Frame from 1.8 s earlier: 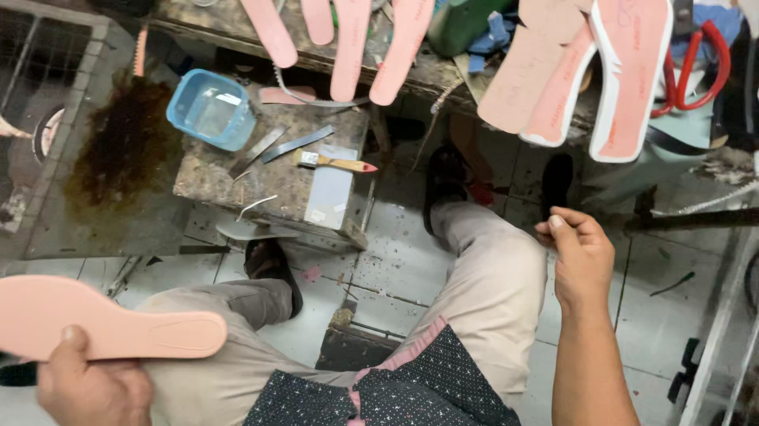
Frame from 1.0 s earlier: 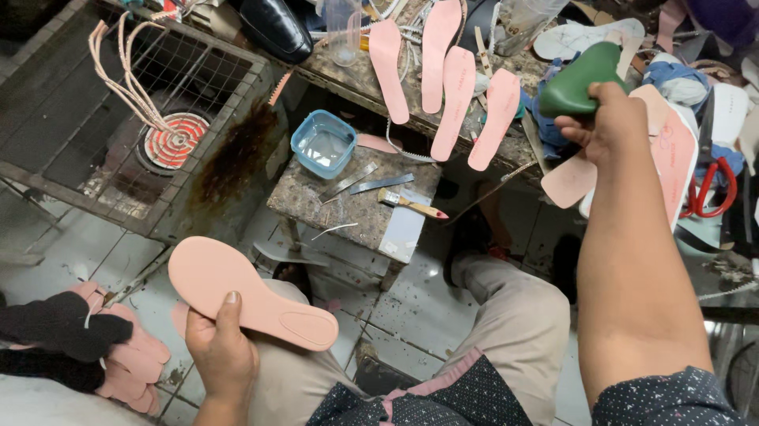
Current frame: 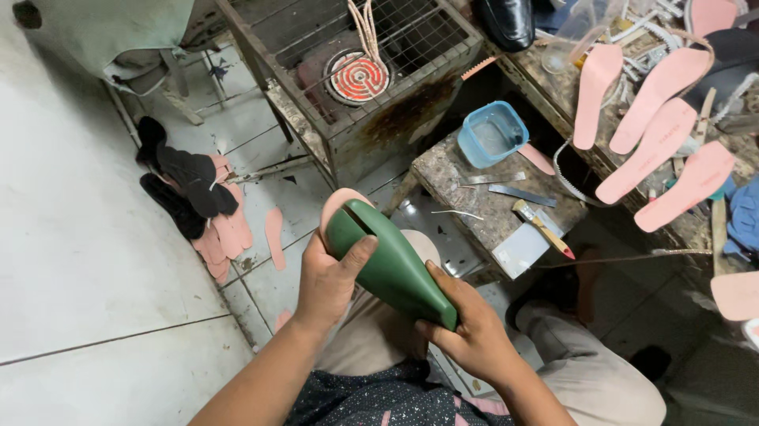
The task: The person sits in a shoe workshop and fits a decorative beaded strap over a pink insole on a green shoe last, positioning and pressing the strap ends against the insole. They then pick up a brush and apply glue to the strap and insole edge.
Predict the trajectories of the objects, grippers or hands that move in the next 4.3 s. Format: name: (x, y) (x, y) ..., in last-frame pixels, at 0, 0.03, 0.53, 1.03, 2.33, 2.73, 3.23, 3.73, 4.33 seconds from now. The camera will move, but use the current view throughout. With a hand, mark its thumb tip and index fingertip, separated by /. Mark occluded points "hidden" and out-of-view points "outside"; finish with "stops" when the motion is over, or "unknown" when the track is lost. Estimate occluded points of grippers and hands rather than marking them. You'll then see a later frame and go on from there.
pink insole: (344, 201) (344, 200) (358, 171) hidden hidden hidden hidden hidden hidden
green shoe last with toe slot: (391, 263) (391, 262) (404, 227) (377, 217) (361, 236) (366, 259) (360, 261) (359, 259) (336, 271)
beaded crossover strap: (369, 26) (369, 26) (369, 26) (369, 26) (369, 26) outside outside outside (423, 68)
second beaded crossover strap: (358, 26) (358, 26) (358, 26) (358, 26) (358, 26) outside outside outside (427, 57)
left hand: (366, 239)/(364, 216) (372, 240)/(366, 216) (382, 204)/(380, 195) (336, 180)/(347, 184) (358, 185)/(339, 153) (369, 26)/(351, 9) outside (326, 14)/outside (389, 132)/(386, 112)
right hand: (422, 328)/(431, 265) (422, 326)/(432, 263) (432, 291)/(440, 231) (444, 269)/(445, 238) (374, 299)/(378, 257) (396, 303)/(387, 282) (395, 310)/(393, 294) (400, 302)/(397, 288) (433, 142)/(425, 128)

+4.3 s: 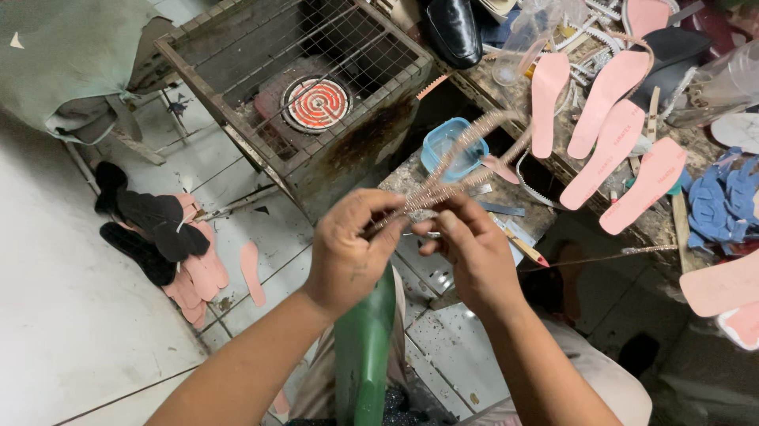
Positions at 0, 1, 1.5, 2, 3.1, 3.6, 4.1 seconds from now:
green shoe last with toe slot: (364, 341) (364, 341) (364, 341) (364, 341) (364, 341) (364, 341) (332, 364)
beaded crossover strap: (457, 183) (493, 321) (435, 275) (388, 255) (338, 306) (334, 319) (335, 329)
second beaded crossover strap: (451, 157) (295, 63) (286, 82) (286, 82) hidden hidden hidden
left hand: (403, 221)/(398, 200) outside/(280, 20) (428, 308)/(445, 288) (384, 301)/(384, 275) (318, 291)/(326, 294) (296, 312)/(301, 322) (295, 326)/(306, 330)
right hand: (448, 218)/(434, 197) (469, 337)/(465, 325) (438, 314)/(444, 288) (403, 329)/(401, 307) (383, 300)/(380, 297) (398, 306)/(390, 308) (383, 324)/(369, 325)

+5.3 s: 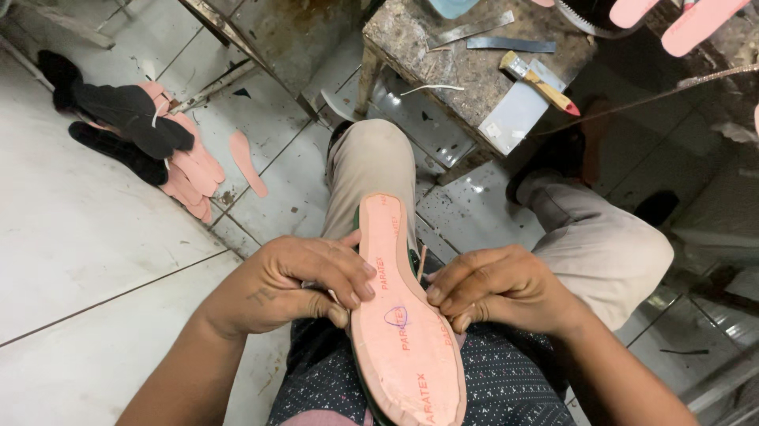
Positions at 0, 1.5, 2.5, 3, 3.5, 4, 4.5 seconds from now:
pink insole: (401, 319) (404, 309) (396, 332) (387, 335) (443, 306) (435, 314) (434, 316)
green shoe last with toe slot: (389, 325) (368, 229) (375, 380) (403, 293) (434, 359) (427, 367) (427, 372)
beaded crossover strap: (422, 263) (435, 322) (429, 326) (420, 339) (478, 303) (402, 344) (400, 344)
left hand: (338, 321)/(345, 310) (351, 322)/(357, 310) (344, 331)/(348, 324) (326, 344)/(331, 337) (405, 338)/(411, 321) (393, 339)/(394, 323) (397, 324)/(399, 315)
right hand: (462, 328)/(452, 315) (448, 333)/(434, 302) outside/(464, 363) (451, 392)/(442, 328) (475, 396)/(481, 366) (472, 402)/(479, 377) (473, 407)/(474, 382)

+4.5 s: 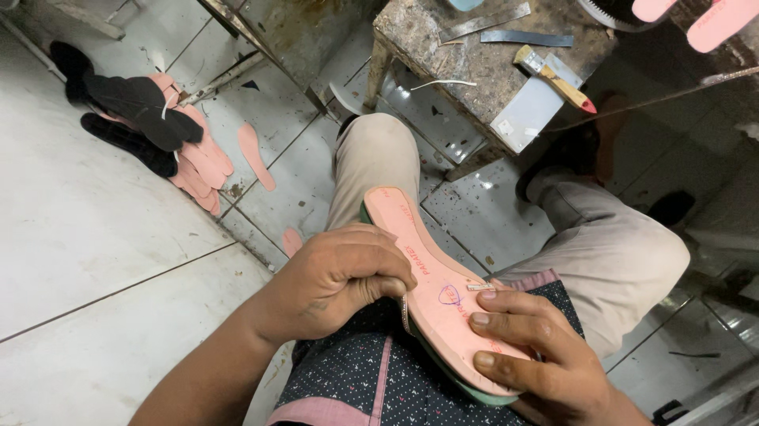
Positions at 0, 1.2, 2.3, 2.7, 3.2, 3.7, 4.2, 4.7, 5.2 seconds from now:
pink insole: (441, 288) (437, 326) (329, 199) (372, 209) (379, 213) (395, 207) (402, 192) (404, 186) (406, 176)
green shoe last with toe slot: (432, 343) (435, 342) (322, 241) (358, 257) (362, 255) (377, 247) (385, 239) (384, 229) (386, 223)
beaded crossover strap: (406, 312) (395, 345) (344, 249) (345, 234) (356, 233) (372, 216) (385, 203) (385, 194) (388, 187)
left hand: (403, 292)/(405, 285) (418, 318)/(425, 294) (316, 197)/(289, 139) (339, 159)/(356, 131) (361, 162)/(373, 130) (387, 160)/(385, 126) (401, 145)/(394, 118) (397, 138)/(392, 110) (400, 133)/(392, 107)
right hand: (478, 381)/(479, 355) (467, 404)/(469, 389) (384, 253)/(362, 207) (386, 243)/(375, 216) (392, 235)/(396, 224) (402, 217)/(403, 198) (413, 205)/(419, 185) (419, 197)/(415, 187) (417, 184)/(422, 172)

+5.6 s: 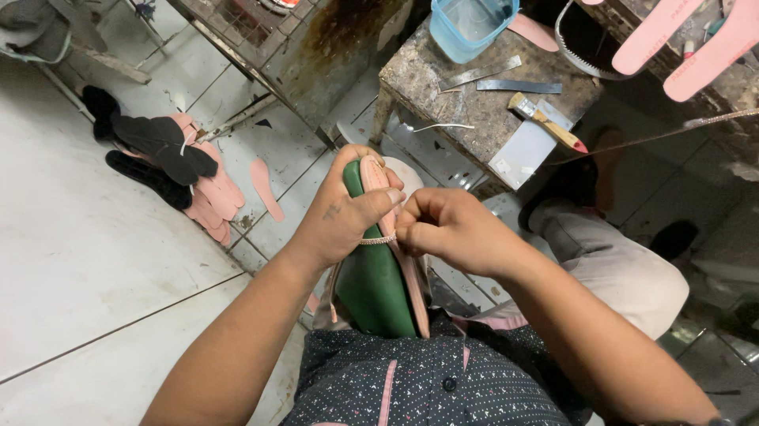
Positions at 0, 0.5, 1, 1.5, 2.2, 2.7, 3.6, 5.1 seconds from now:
pink insole: (394, 234) (392, 231) (393, 234) (360, 192) (384, 142) (379, 140) hidden (390, 147)
green shoe last with toe slot: (372, 272) (372, 268) (372, 267) (353, 235) (382, 248) (377, 240) (375, 246) (378, 251)
beaded crossover strap: (377, 240) (374, 237) (373, 234) (328, 192) (383, 216) (378, 210) (385, 212) (384, 220)
left hand: (392, 195)/(381, 167) (381, 192)/(380, 165) (382, 186)/(378, 163) (303, 122)/(299, 131) (357, 193)/(357, 162) (379, 268)/(339, 208) (384, 292)/(343, 232) (340, 268)/(356, 255)
right hand: (400, 234)/(408, 237) (403, 225)/(403, 225) (416, 244)/(399, 224) (392, 314)/(404, 215) (384, 347)/(392, 262) (387, 335)/(394, 256) (448, 285)/(453, 242) (415, 262)/(399, 260)

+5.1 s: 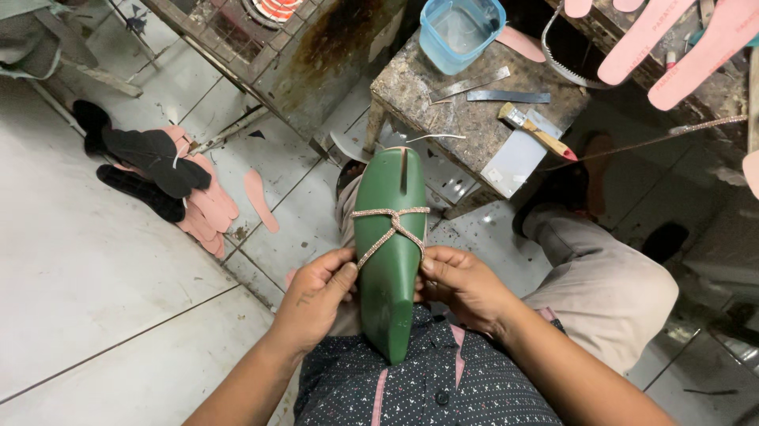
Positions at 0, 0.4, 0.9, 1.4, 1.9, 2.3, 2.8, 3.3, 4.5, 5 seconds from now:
pink insole: (400, 148) (412, 203) (465, 245) (520, 274) (476, 276) (473, 270) (458, 277) (456, 276) (463, 267) (462, 262)
green shoe last with toe slot: (390, 251) (431, 281) (462, 314) (510, 308) (494, 251) (475, 241) (470, 247) (465, 246) (461, 242) (461, 239)
beaded crossover strap: (395, 220) (448, 278) (505, 309) (511, 306) (490, 230) (483, 239) (475, 250) (475, 252) (468, 248) (468, 243)
left hand: (353, 269)/(367, 256) (361, 294)/(407, 268) (402, 310)/(440, 286) (439, 334)/(453, 273) (447, 287)/(485, 244) (446, 292)/(466, 235) (430, 275)/(445, 247) (432, 275)/(443, 251) (434, 266)/(441, 245) (432, 270)/(442, 238)
right hand: (427, 262)/(410, 260) (456, 293)/(440, 284) (523, 356)/(540, 253) (592, 357)/(605, 247) (495, 274)/(502, 240) (489, 242)/(493, 232) (463, 285)/(470, 279) (457, 286)/(467, 284) (442, 291)/(448, 282) (445, 286)/(447, 274)

